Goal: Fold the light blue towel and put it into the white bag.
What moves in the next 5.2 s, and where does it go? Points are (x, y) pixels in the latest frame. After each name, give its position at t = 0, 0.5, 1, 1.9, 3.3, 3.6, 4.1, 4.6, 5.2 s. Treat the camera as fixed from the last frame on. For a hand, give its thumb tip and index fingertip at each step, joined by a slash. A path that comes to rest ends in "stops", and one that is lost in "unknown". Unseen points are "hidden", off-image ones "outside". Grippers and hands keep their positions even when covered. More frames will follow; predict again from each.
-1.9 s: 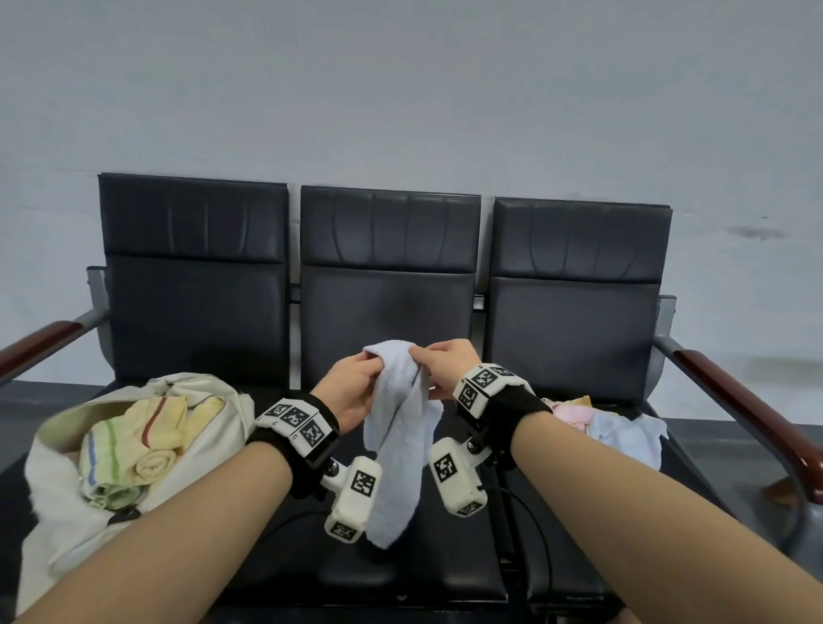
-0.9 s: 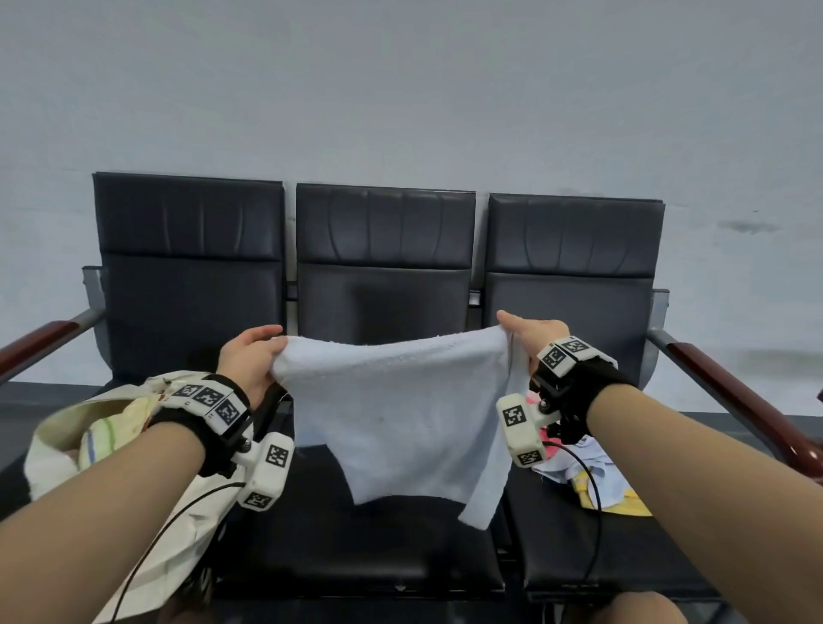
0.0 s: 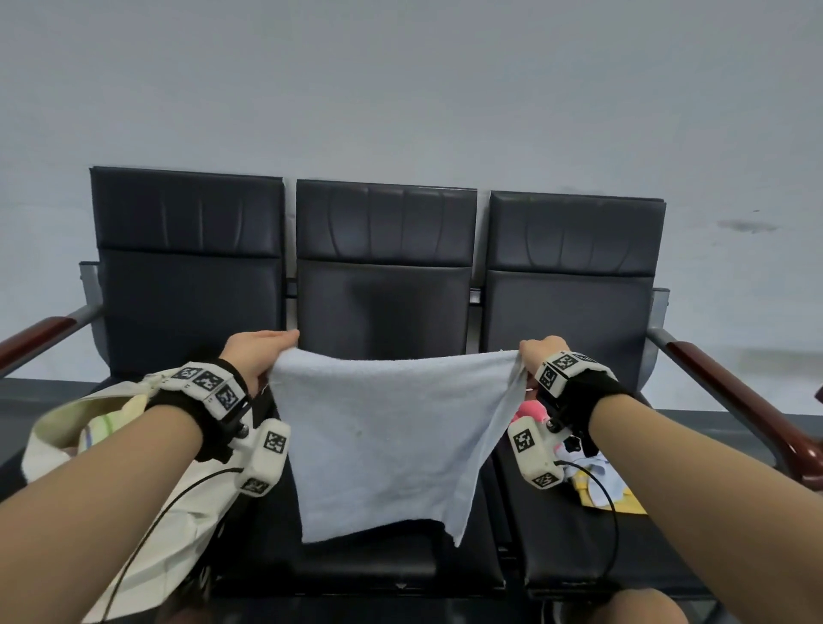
light blue towel: (388, 440) (405, 414) (407, 425) (372, 406) (371, 479) (363, 478) (352, 492) (341, 488) (349, 462)
left hand: (299, 332)/(298, 336) (282, 330)/(293, 316) (271, 320)/(290, 312) (265, 280)/(276, 288) (279, 529)/(272, 518) (289, 531)/(283, 531) (276, 531)/(267, 529) (272, 541)/(258, 537) (328, 489)/(316, 485)
right hand: (522, 355)/(523, 362) (510, 356)/(531, 365) (513, 354)/(531, 367) (490, 318)/(492, 322) (448, 495)/(448, 499) (369, 453)/(369, 458) (301, 428)/(318, 428) (295, 430)/(297, 431) (336, 394)/(336, 398)

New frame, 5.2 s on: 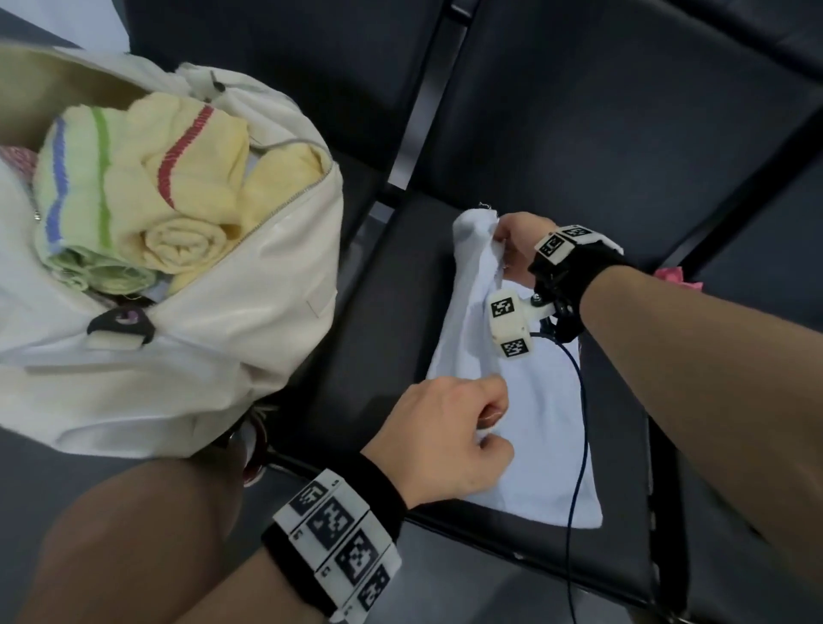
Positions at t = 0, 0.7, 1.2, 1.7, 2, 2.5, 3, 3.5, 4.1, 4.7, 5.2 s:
light blue towel: (514, 380) (541, 395) (549, 401) (556, 410) (563, 419) (563, 426) (563, 422) (573, 436) (572, 434) (574, 442) (571, 441)
left hand: (498, 438)/(482, 426) (518, 487)/(539, 465) (503, 532)/(506, 499) (493, 533)/(501, 513) (485, 528)/(499, 513) (495, 509)/(504, 505) (525, 535)/(518, 502) (520, 516)/(527, 499) (540, 543)/(545, 524) (534, 507)/(539, 496) (524, 532)/(528, 522)
right hand: (496, 240)/(490, 245) (596, 333)/(588, 338) (537, 519)/(535, 500) (550, 543)/(553, 522) (573, 512)/(551, 501) (578, 505)/(568, 505) (567, 512)/(550, 504) (578, 511)/(575, 509) (568, 515)/(547, 500) (568, 530)/(556, 507) (566, 515)/(551, 501)

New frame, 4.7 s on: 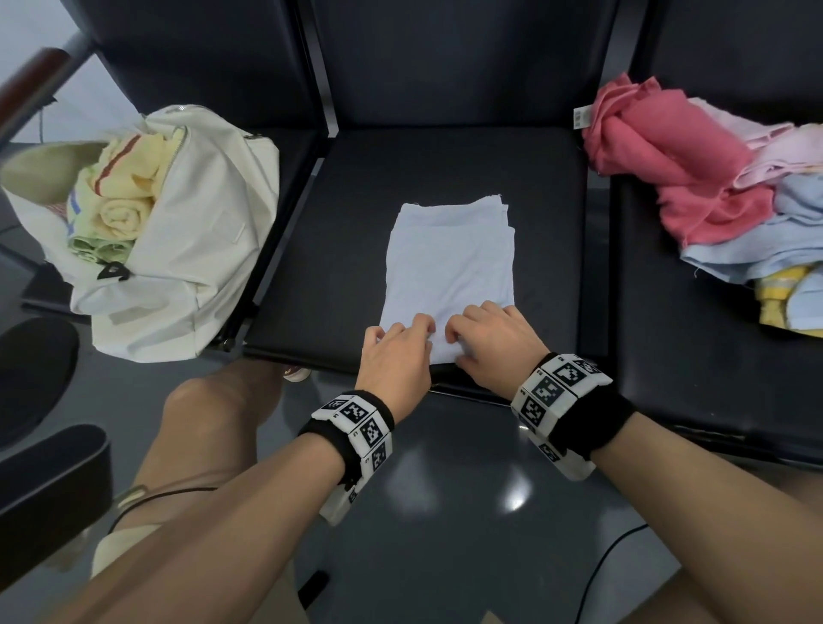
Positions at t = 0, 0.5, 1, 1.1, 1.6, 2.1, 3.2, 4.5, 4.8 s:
light blue towel: (450, 277) (453, 278) (448, 285) (448, 286) (446, 291) (449, 297) (442, 313) (443, 336) (440, 332)
left hand: (422, 337)/(432, 331) (426, 362)/(428, 354) (425, 337)/(430, 337) (430, 350)/(427, 344) (421, 342)/(433, 336) (430, 366)/(426, 342) (425, 341)/(421, 332) (434, 354)/(425, 330) (429, 346)/(419, 319)
right hand: (458, 351)/(449, 336) (452, 339)/(453, 335) (454, 340)/(449, 329) (453, 338)/(453, 328) (459, 351)/(456, 325) (452, 336)/(461, 326) (466, 354)/(457, 326) (466, 340)/(460, 314) (470, 348)/(462, 322)

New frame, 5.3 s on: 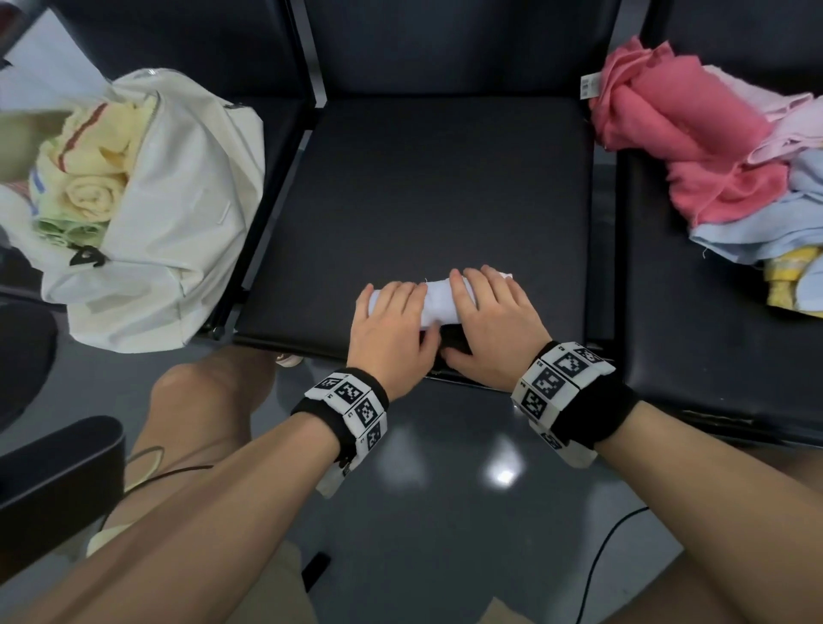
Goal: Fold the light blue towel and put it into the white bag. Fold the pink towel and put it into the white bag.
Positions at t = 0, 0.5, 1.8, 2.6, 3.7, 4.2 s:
light blue towel: (438, 300) (433, 335) (20, 105) (108, 171) (83, 168) (83, 168)
pink towel: (680, 109) (680, 109) (680, 109) (680, 109) hidden (636, 132)
left hand: (433, 325)/(422, 291) (387, 370)/(408, 315) outside (39, 172)/(59, 163) outside (673, 142)/(682, 83)
right hand: (444, 349)/(460, 283) (462, 390)/(454, 328) outside (53, 176)/(76, 154) outside (761, 137)/(760, 103)

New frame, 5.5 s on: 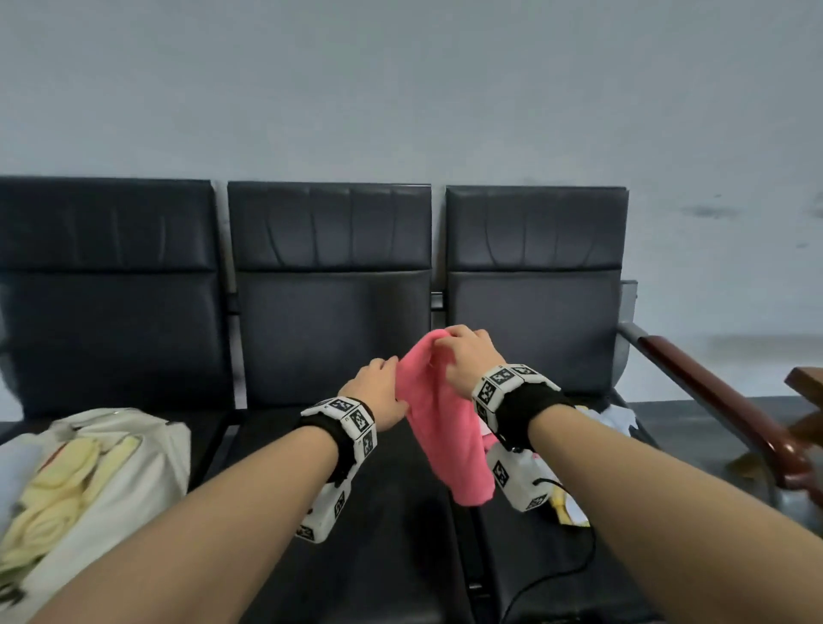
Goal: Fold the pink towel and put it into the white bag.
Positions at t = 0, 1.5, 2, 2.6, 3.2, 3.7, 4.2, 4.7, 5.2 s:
pink towel: (445, 414) (336, 468) (346, 473) (348, 480) (365, 381) (391, 434) (378, 422) (366, 482) (355, 427)
left hand: (406, 399)/(394, 357) (297, 329)/(308, 350) (308, 317)/(316, 337) (370, 420)/(310, 453) (283, 452)/(304, 448) (343, 451)/(357, 479) (233, 378)/(262, 400) (218, 388)/(230, 380) (179, 362)/(189, 362)
right hand: (450, 360)/(431, 350) (310, 355)/(313, 375) (302, 334)/(300, 369) (344, 296)/(328, 358) (348, 326)/(335, 282) (375, 324)/(354, 281) (456, 308)/(460, 327) (433, 396)/(453, 394) (468, 363)/(490, 395)

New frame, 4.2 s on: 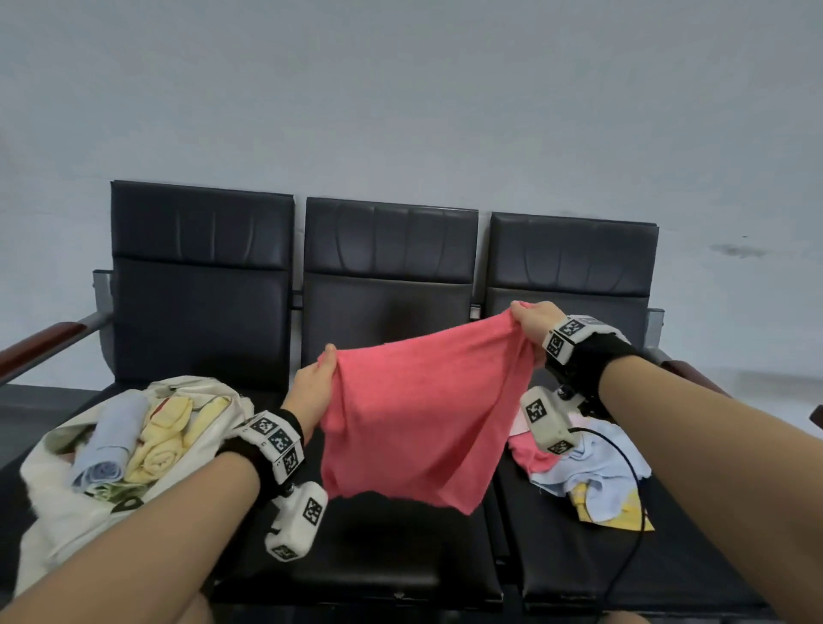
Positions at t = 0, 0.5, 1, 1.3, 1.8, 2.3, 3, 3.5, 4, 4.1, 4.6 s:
pink towel: (418, 412) (408, 468) (401, 422) (402, 442) (401, 456) (372, 436) (381, 342) (377, 492) (369, 495) (365, 493) (359, 494)
left hand: (333, 344)/(348, 366) (323, 350)/(332, 344) (302, 325)/(305, 327) (284, 339)/(284, 343) (264, 364)/(285, 355) (267, 336)/(266, 318) (286, 307)/(292, 307) (280, 546)/(280, 543) (285, 556)/(284, 562) (286, 553)/(285, 560) (300, 540)/(293, 547)
right hand: (509, 306)/(508, 324) (487, 372)/(502, 374) (516, 349)/(533, 375) (524, 354)/(541, 356) (530, 360)/(542, 362) (491, 328)/(485, 319) (483, 317)/(477, 317) (456, 540)/(455, 544) (404, 484)/(404, 488) (377, 474)/(377, 477) (320, 437)/(327, 425)

